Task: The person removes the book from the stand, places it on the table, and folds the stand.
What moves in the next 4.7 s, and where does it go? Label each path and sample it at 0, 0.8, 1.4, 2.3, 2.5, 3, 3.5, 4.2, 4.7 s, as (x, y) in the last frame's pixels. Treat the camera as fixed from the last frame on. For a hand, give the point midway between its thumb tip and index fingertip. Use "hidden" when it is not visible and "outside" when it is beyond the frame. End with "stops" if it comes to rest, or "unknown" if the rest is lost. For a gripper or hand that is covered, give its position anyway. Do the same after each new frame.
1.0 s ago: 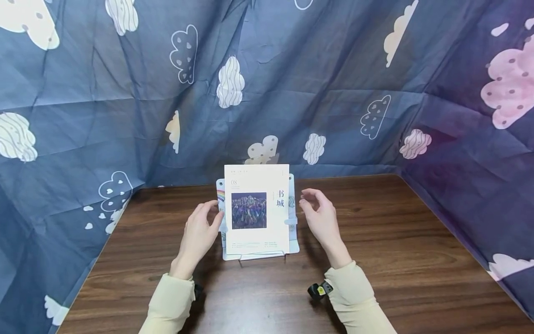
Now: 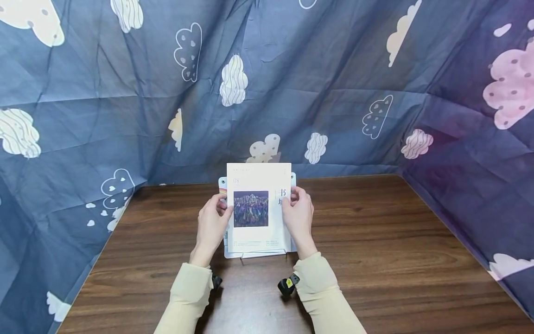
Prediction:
white book with dark cover picture: (259, 208) (258, 208) (259, 206) (257, 195) (257, 189) (257, 174) (260, 166) (291, 153) (319, 156)
left hand: (237, 201) (239, 202) (239, 200) (238, 188) (237, 183) (237, 169) (239, 161) (268, 151) (297, 154)
right hand: (298, 193) (297, 194) (297, 193) (296, 176) (295, 170) (294, 154) (298, 144) (330, 130) (358, 132)

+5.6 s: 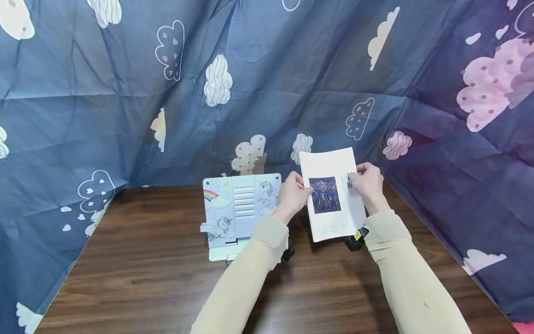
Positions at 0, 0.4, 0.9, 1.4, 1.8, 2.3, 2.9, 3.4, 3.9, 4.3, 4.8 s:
white book with dark cover picture: (333, 194) (339, 207) (342, 220) (343, 231) stops
left hand: (316, 186) (324, 200) (327, 211) (321, 217) (320, 220) (323, 228) (322, 227) (328, 225) (332, 218) (327, 213) (294, 206)
right hand: (362, 172) (367, 184) (368, 197) (366, 210) (366, 214) (364, 214) (362, 211) (360, 201) (349, 191) (341, 187) (327, 183)

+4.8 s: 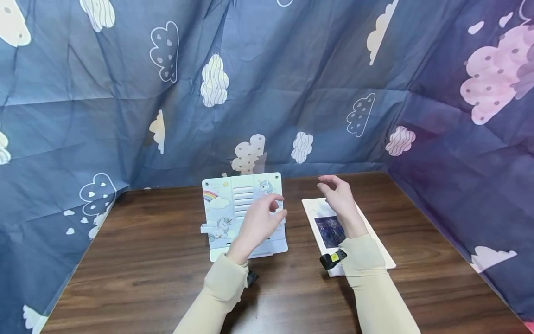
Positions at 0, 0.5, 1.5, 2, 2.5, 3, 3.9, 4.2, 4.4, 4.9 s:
left hand: (294, 205) (258, 201) (214, 186) (215, 186) (215, 186) (215, 186) (209, 191) (206, 198) (207, 202) (216, 207)
right hand: (327, 181) (314, 179) (297, 171) (289, 174) (286, 175) (286, 175) (279, 173) (273, 171) (270, 168) (265, 165)

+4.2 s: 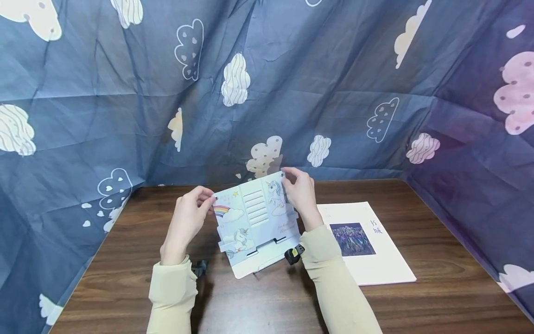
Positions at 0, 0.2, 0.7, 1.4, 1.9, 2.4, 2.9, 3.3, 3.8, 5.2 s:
light blue unicorn book stand: (258, 223) (258, 222) (260, 220) (265, 218) (268, 217) (268, 214) (269, 214) (269, 217) (270, 223) (284, 218)
left hand: (223, 198) (223, 202) (232, 207) (244, 216) (254, 218) (262, 223) (264, 224) (264, 223) (265, 222) (263, 216)
right hand: (291, 173) (287, 171) (282, 167) (275, 164) (270, 162) (259, 165) (255, 164) (254, 174) (256, 185) (292, 175)

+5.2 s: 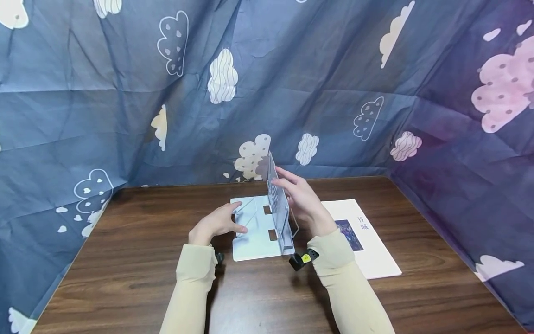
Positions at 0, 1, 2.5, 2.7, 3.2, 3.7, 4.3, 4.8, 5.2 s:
light blue unicorn book stand: (274, 217) (278, 214) (276, 218) (270, 219) (263, 216) (258, 218) (254, 219) stops
left hand: (253, 215) (258, 221) (283, 186) (277, 186) (252, 192) (238, 200) (232, 207) (228, 213) (225, 217)
right hand: (281, 174) (296, 174) (280, 178) (274, 181) (268, 188) (284, 190) (295, 203) (302, 219) (302, 218)

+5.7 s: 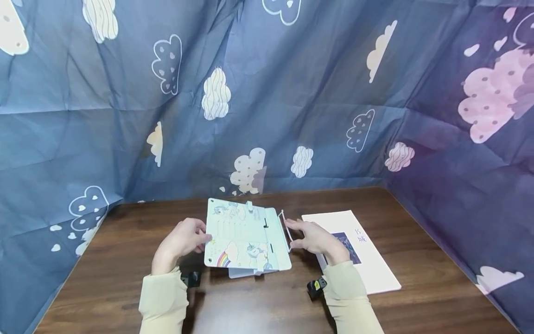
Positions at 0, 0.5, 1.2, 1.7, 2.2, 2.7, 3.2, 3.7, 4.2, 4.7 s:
left hand: (218, 239) (217, 240) (216, 240) (215, 241) (215, 242) (214, 245) stops
right hand: (297, 232) (291, 233) (280, 240) stops

